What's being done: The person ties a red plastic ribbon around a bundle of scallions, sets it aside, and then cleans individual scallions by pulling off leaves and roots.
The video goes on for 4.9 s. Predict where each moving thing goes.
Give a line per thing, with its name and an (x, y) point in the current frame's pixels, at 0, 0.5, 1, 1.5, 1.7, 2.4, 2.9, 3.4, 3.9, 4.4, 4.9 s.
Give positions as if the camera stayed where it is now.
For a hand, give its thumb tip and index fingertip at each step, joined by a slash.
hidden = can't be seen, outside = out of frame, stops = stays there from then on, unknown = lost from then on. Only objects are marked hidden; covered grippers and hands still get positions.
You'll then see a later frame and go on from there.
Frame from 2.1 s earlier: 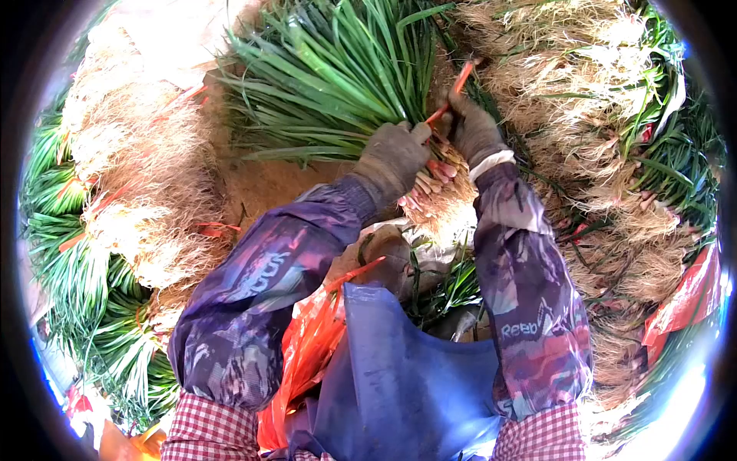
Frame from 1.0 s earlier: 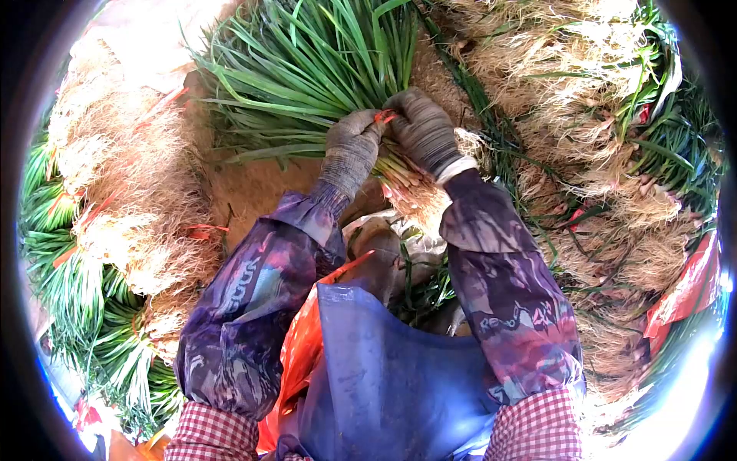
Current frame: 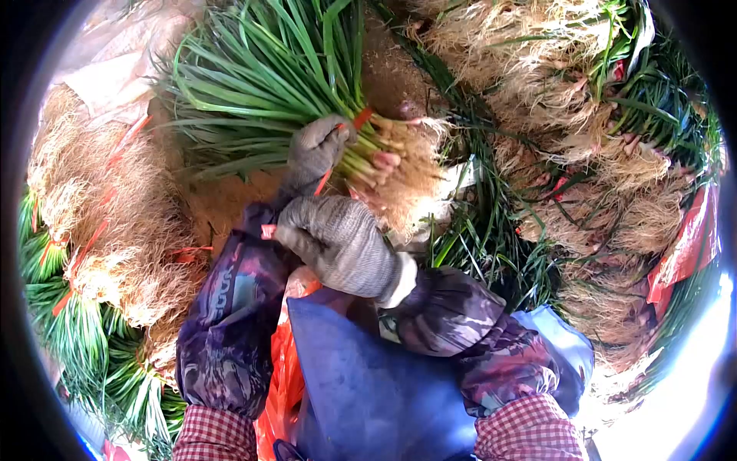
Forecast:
bundle of scallions: (313, 101) (313, 103) (314, 110) (317, 112) (316, 109) (310, 110) (309, 112) (319, 105) (314, 114) (307, 118) (304, 105)
red plastic ribbon: (342, 144) (336, 153) (337, 156) (340, 153) (341, 150) (336, 159) (341, 126) (357, 104) (370, 117) (364, 126) (359, 122)
left hand: (341, 128)/(344, 136) (325, 137)/(331, 146) (322, 146)/(330, 153) (330, 141)/(335, 147) (329, 142)/(334, 149) (328, 141)/(334, 149) (311, 123)/(324, 128) (327, 95)/(338, 108) (396, 155)/(394, 157) (346, 155)/(353, 155) (355, 98)/(360, 70)
right hand: (280, 237)/(277, 229) (374, 148)/(386, 131) (380, 171)/(385, 156) (425, 164)/(416, 143) (406, 157)/(407, 139) (339, 98)/(349, 97) (476, 83)/(462, 54) (466, 131)/(463, 120) (380, 134)/(371, 90) (353, 163)/(345, 142) (341, 134)/(334, 140)

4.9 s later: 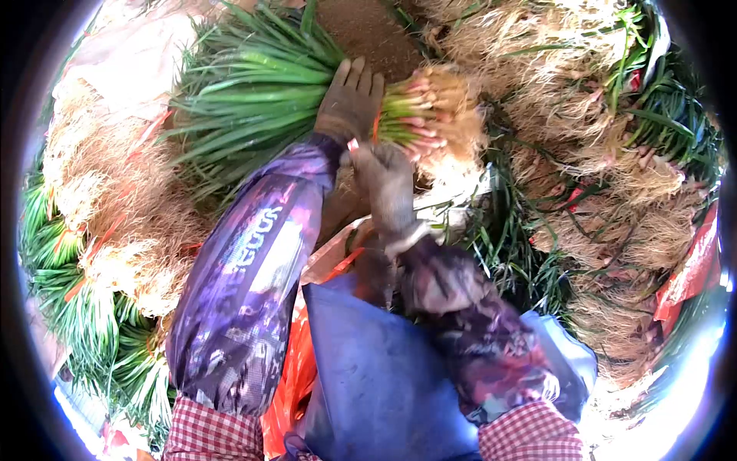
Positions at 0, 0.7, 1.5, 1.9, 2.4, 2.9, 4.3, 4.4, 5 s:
bundle of scallions: (322, 109) (330, 97) (345, 88) (354, 74) (354, 77) (356, 94) (365, 94) (368, 90) (361, 93)
red plastic ribbon: (375, 129) (425, 112) (437, 117) (429, 106) (412, 123) (408, 132) (423, 126) stops
left hand: (374, 104)/(378, 76) (406, 117)/(415, 89) (397, 135)/(414, 96) (401, 113)/(428, 76) (407, 111)/(421, 83) (404, 118)/(420, 95) stops
right hand: (358, 141)/(351, 146) (468, 37)/(456, 38) (493, 58)/(482, 58) (465, 103)/(478, 110) (440, 49)/(423, 66) (400, 169)/(380, 187) (496, 268)/(490, 264) (501, 281)/(492, 274) (482, 288)/(470, 280)

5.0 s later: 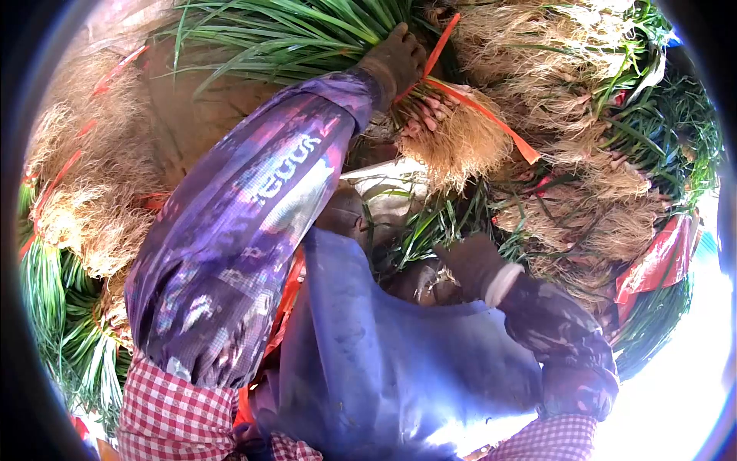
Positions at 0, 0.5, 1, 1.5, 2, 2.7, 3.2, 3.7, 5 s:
bundle of scallions: (359, 48) (356, 48) (353, 48) (356, 54) (353, 58) (356, 55) (360, 69) (342, 104) hidden
left hand: (393, 83)/(412, 67) (394, 83)/(412, 68) (398, 80)/(413, 68) (394, 85)/(413, 69) (398, 86)/(411, 68) (394, 86)/(408, 72) (376, 106)/(402, 70) (364, 171)/(370, 141) unknown
right hand: (452, 256)/(440, 248) (424, 220)/(412, 214) (432, 136)/(425, 131) (453, 135)/(459, 116) (436, 189)/(456, 190) (437, 183)/(442, 185) (488, 146)/(497, 144) (467, 201)/(478, 174) unknown

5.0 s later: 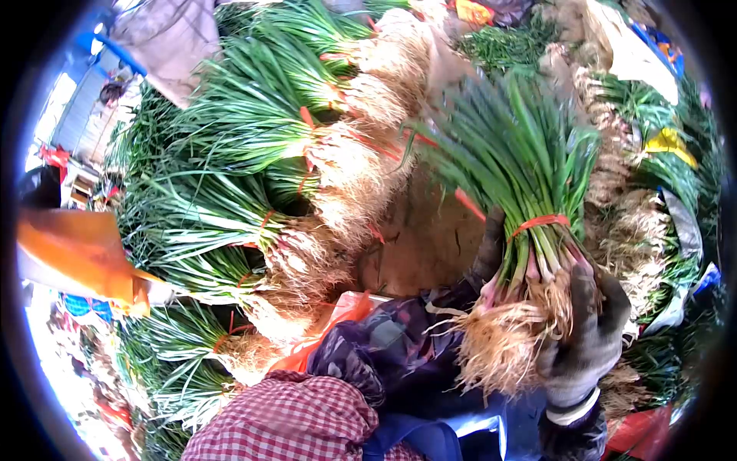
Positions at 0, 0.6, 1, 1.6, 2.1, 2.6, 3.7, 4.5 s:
bundle of scallions: (530, 207) (218, 123) (248, 171) (247, 174) (265, 188) (253, 178) stops
left hand: (493, 205)/(539, 202) (209, 146)/(227, 132) (265, 192)/(277, 195) (302, 166)/(300, 162) (222, 122)/(216, 122) (307, 176)/(309, 173) (235, 185)/(233, 155) (247, 159)/(245, 134)
right hand: (544, 326)/(584, 267) (318, 190)/(293, 144) (316, 215)/(314, 179) (324, 222)/(315, 191) (323, 213)/(315, 189) (325, 212)/(317, 188) (322, 211)/(318, 188) (307, 210)/(307, 173)

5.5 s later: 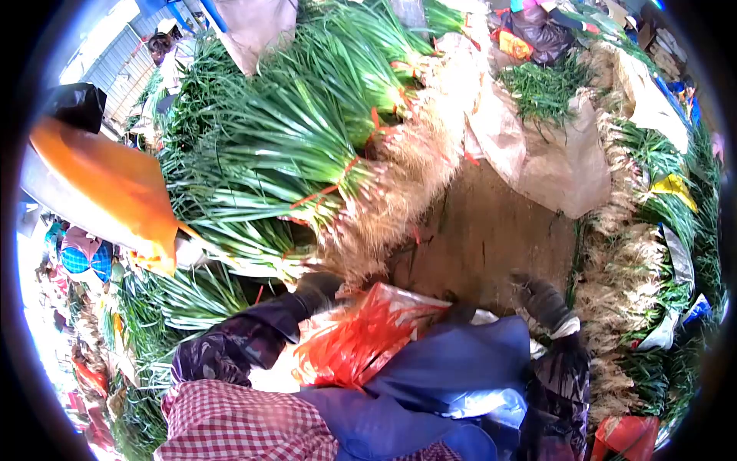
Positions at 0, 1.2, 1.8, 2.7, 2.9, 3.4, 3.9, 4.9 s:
bunch of red plastic ribbons: (346, 343) (400, 335) (394, 330) (341, 341) stops
red plastic ribbon: hidden (510, 280) (479, 292) (518, 296) (518, 298) (547, 281) (533, 266) (577, 404)
left hand: (348, 299)/(333, 283) (395, 331)/(393, 322) (383, 326)/(380, 317) (311, 335)/(307, 332) (343, 317)/(341, 309) (515, 293)/(516, 284) (462, 260)/(465, 251) (363, 327)/(367, 320)
right hand: (518, 292)/(514, 276) (553, 258)/(554, 261) (537, 292)/(533, 293) (570, 293)/(564, 293) (558, 297)/(553, 296) (596, 267)/(592, 265) (555, 298)/(551, 296) (557, 363)/(556, 359)

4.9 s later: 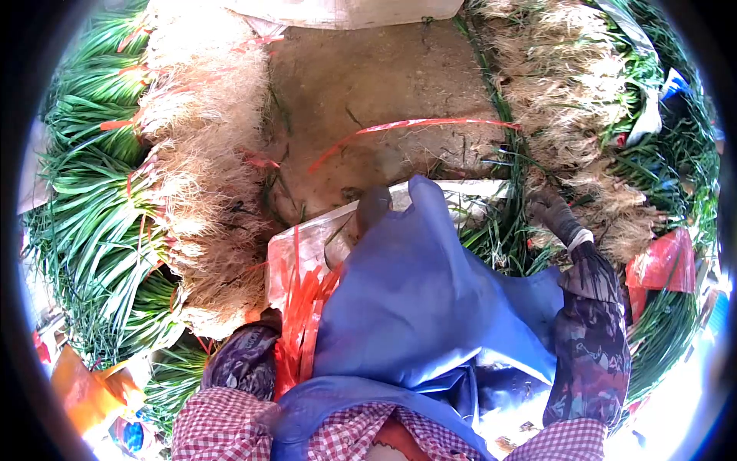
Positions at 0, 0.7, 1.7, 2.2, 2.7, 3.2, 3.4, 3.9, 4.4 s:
single scallion: hidden hidden (626, 410) (617, 408) (614, 437) (609, 403) (609, 423) (628, 414) (629, 397)
single scallion: hidden hidden hidden hidden hidden hidden hidden (534, 394) (624, 417)
left hand: (296, 289)/(295, 278) (308, 304)/(313, 292) (546, 443)/(554, 422) (592, 410)/(580, 416) (591, 446)/(572, 458) (587, 427)/(570, 441) (587, 434)/(565, 448) (603, 432)/(581, 442) (605, 423)/(599, 422)
right hand: (530, 207)/(526, 200) (613, 339)/(617, 316) (612, 415)/(611, 417) (579, 430)/(581, 426) (584, 392)/(579, 387) (598, 400)/(594, 397) (587, 392)/(585, 391) (534, 410)/(533, 410) (593, 425)/(593, 427)

